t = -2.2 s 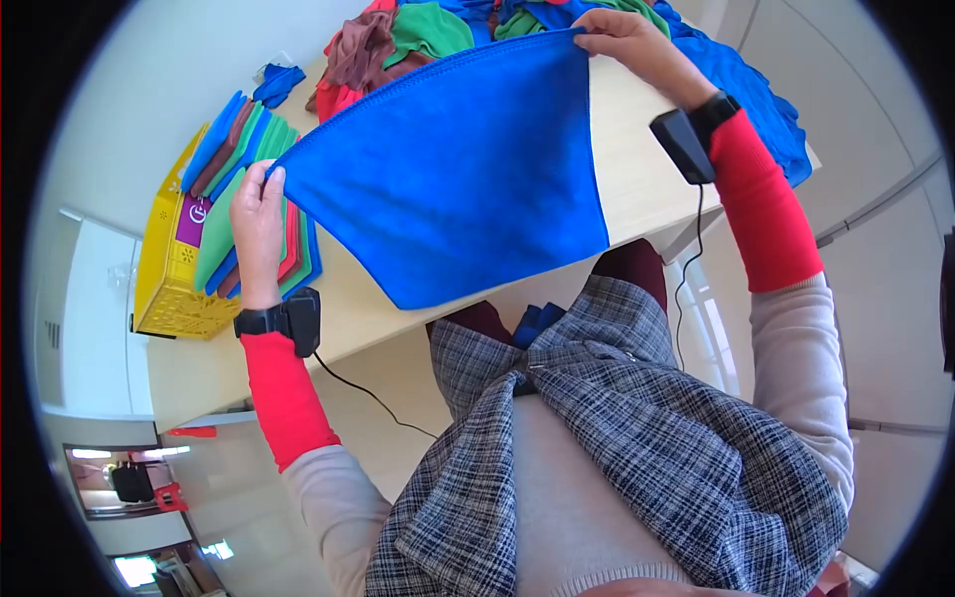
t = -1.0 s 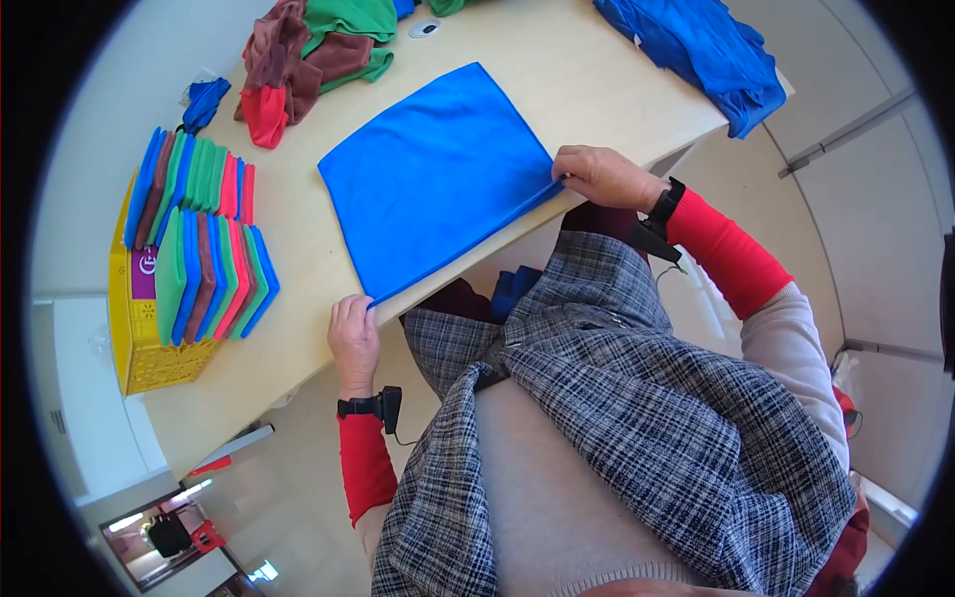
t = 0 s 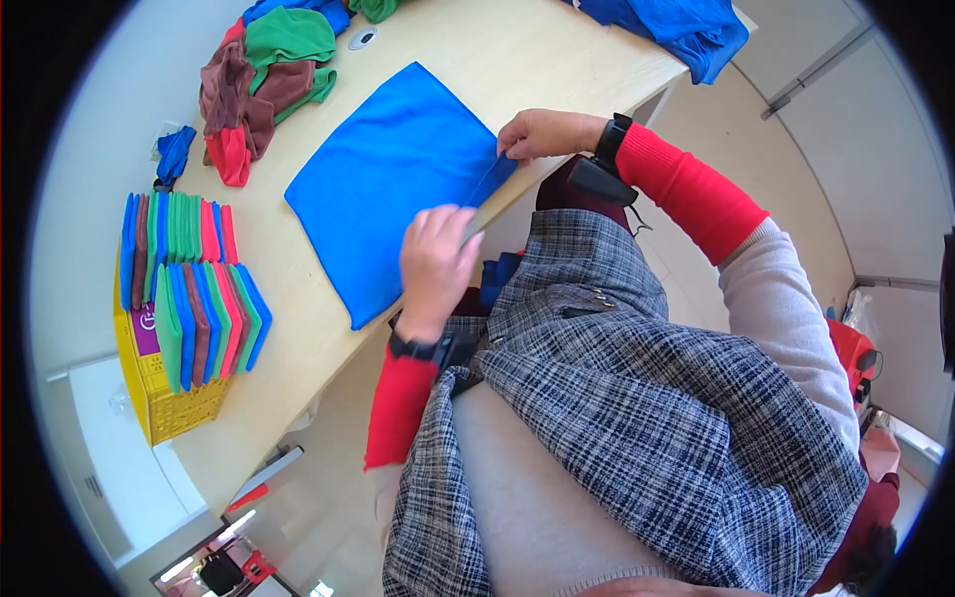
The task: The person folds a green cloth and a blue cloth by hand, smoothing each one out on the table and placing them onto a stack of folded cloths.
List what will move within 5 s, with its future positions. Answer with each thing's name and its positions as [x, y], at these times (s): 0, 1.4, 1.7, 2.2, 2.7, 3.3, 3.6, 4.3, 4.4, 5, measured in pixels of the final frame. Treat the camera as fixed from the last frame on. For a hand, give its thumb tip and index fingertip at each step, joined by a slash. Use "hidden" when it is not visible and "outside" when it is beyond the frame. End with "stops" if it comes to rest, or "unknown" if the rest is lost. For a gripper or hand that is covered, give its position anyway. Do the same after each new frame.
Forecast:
blue cloth: [394, 182] [397, 182] [391, 182] [407, 181] [416, 178] stops
left hand: [479, 239]/[471, 216] [491, 168]/[480, 167] [485, 173]/[474, 172] [417, 272]/[411, 272] stops
right hand: [505, 156]/[498, 160] [499, 162]/[490, 156] [489, 153]/[479, 147] [544, 139]/[537, 138] [661, 175]/[669, 172] [612, 151]/[620, 147] [604, 171]/[604, 162] [586, 178]/[589, 169] [605, 177]/[608, 172] [590, 173]/[593, 167]

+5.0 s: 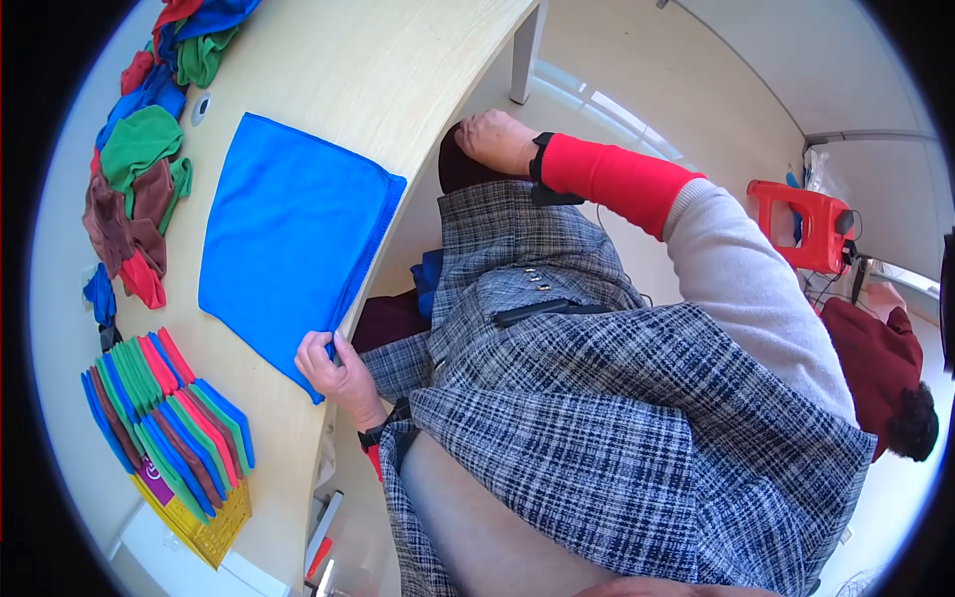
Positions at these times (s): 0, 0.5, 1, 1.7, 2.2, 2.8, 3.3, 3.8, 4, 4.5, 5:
blue cloth: [294, 243] [292, 243] [288, 242] [276, 263] [272, 268] [254, 271] [188, 345] [167, 409] [147, 385] [218, 273] [194, 337]
left hand: [335, 335]/[330, 337] [336, 335]/[329, 336] [334, 340]/[328, 343] [322, 348]/[315, 353] [315, 389]/[307, 390] [292, 405]/[286, 409] [189, 462]/[187, 472] [135, 491]/[127, 484] [107, 459]/[102, 454] [253, 409]/[250, 408] [196, 469]/[193, 473]
right hand: [474, 143]/[476, 135] [620, 150]/[621, 150] [522, 101]/[515, 93] [358, 272]/[333, 268] [374, 196]/[351, 200] [345, 178]/[333, 176] [221, 100]/[210, 111] [104, 121]/[109, 114] [96, 123]/[100, 116] [285, 151]/[272, 155] [207, 152]/[194, 158]

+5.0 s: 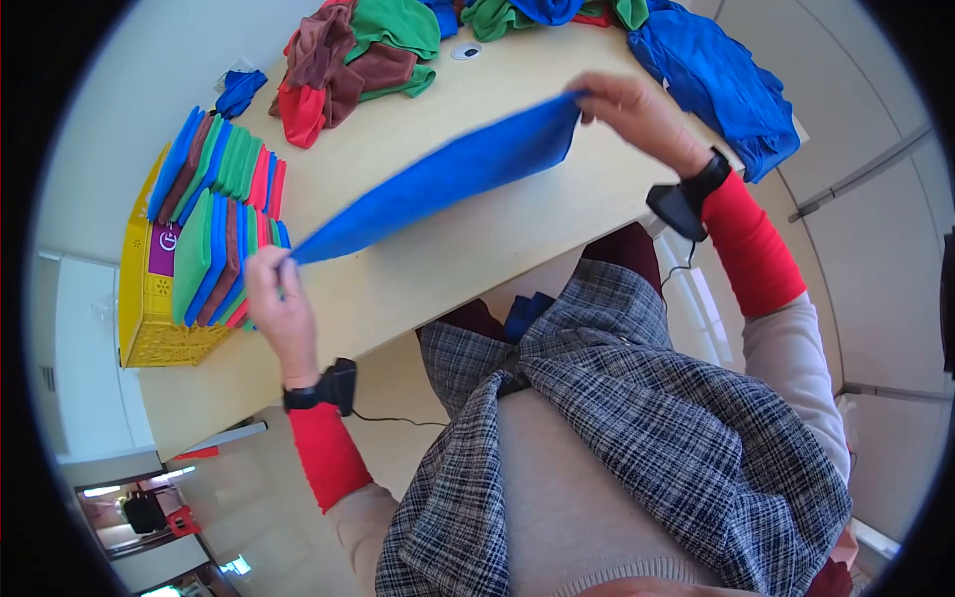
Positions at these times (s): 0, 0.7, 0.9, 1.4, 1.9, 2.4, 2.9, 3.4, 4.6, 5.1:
blue cloth: [445, 176] [465, 202] [465, 202] [467, 202] [476, 205] stops
left hand: [287, 259]/[284, 258] [322, 190]/[318, 189] [371, 274]/[368, 277] [401, 315]/[396, 325] [398, 314]/[393, 319] [442, 271]/[420, 242] [439, 279]/[416, 251] [437, 279]/[414, 250] [459, 264]/[439, 233] [422, 252]/[398, 223]
right hand: [580, 106]/[565, 97] [514, 87]/[512, 77] [573, 179]/[566, 166] [584, 218]/[572, 198] [578, 195]/[576, 181] [552, 161]/[548, 142] [540, 146]/[538, 131] [536, 130]/[538, 116] [474, 247]/[474, 199] [535, 178]/[549, 139]

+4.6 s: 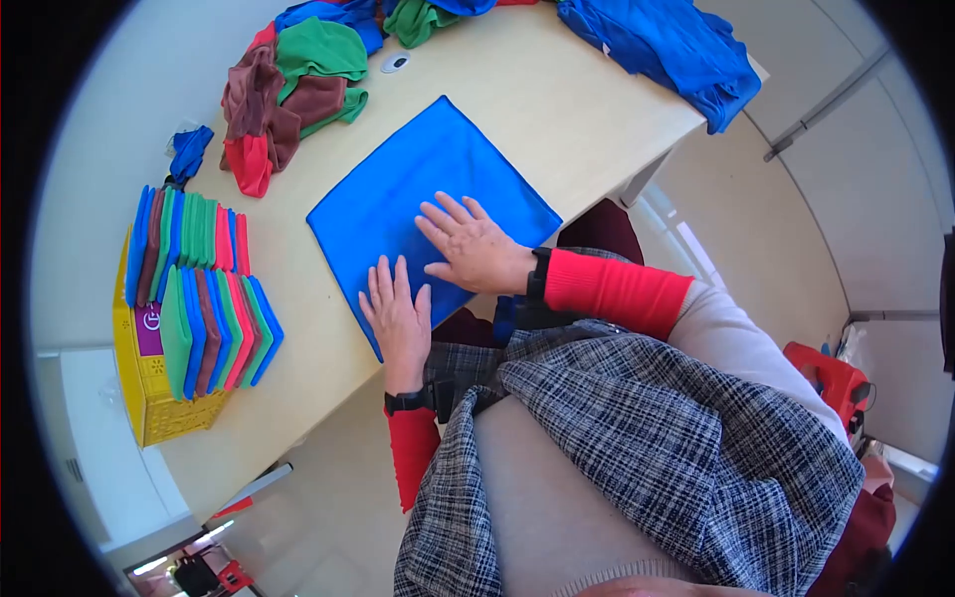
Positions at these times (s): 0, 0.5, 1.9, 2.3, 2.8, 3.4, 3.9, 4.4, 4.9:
blue cloth: [428, 218] [430, 220] [415, 223] [321, 115] [384, 178] [417, 212] [421, 213] [415, 212] [413, 212]
left hand: [423, 287]/[396, 261] [385, 283]/[355, 259] [290, 216]/[282, 211] [187, 174]/[177, 176] [329, 285]/[327, 277] [368, 344]/[372, 334] [414, 265]/[400, 237] [383, 287]/[354, 268] [397, 218]/[377, 192]
right hand: [432, 269]/[421, 220] [481, 182]/[489, 137] [447, 116]/[434, 113] outside [501, 149]/[494, 149] [549, 214]/[543, 208] [422, 257]/[413, 224] [497, 195]/[498, 155] [373, 230]/[365, 197]

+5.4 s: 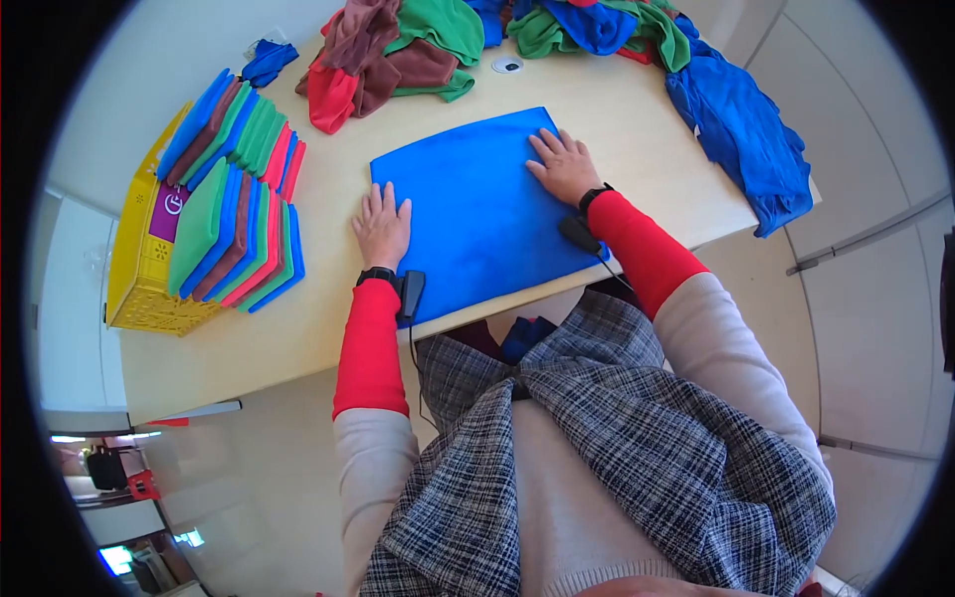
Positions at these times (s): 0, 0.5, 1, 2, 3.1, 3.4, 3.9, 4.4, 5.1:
blue cloth: [480, 213] [479, 208] [488, 211] [497, 213] [496, 264] [482, 230] [480, 226] [483, 225] [488, 232]
left hand: [407, 199]/[386, 181] [454, 159]/[443, 135] [412, 161]/[391, 146] [450, 251]/[431, 223] [405, 357]/[407, 344] [386, 241]/[384, 238] [385, 243]/[367, 232] [390, 268]/[367, 247] [394, 270]/[374, 247]
right hand: [528, 162]/[533, 135] [440, 155]/[442, 130] [522, 126]/[530, 105] [529, 238]/[534, 200] [620, 300]/[602, 284] [569, 187]/[570, 190] [569, 180]/[573, 178] [578, 207]/[586, 193] [586, 218]/[591, 202]

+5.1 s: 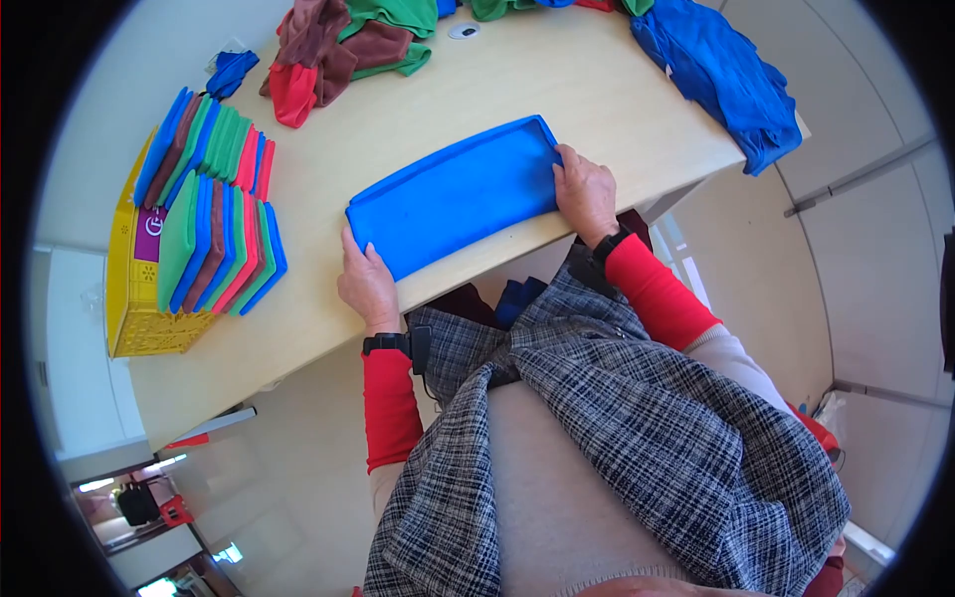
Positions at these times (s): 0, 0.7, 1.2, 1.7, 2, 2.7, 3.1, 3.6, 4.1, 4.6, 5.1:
blue cloth: [455, 194] [470, 196] [471, 194] [471, 195] [475, 198] [481, 196] [478, 195] [469, 195] [467, 193] [473, 201] [472, 192]
left hand: [368, 248]/[345, 228] [480, 248]/[481, 216] [479, 238]/[479, 219] [461, 242]/[461, 227] [466, 248]/[466, 228] [456, 227]/[444, 194] [420, 227]/[397, 198] [392, 230]/[364, 211] [422, 224]/[404, 194] [443, 223]/[420, 192] [425, 236]/[401, 210]
right hand: [557, 167]/[560, 149] [569, 171]/[571, 145] [574, 177]/[567, 157] [576, 186]/[573, 161] [587, 199]/[577, 177] [431, 233]/[439, 194] [506, 191]/[512, 152] [531, 168]/[538, 132] [474, 209]/[471, 170] [497, 183]/[499, 148] [522, 192]/[521, 158]

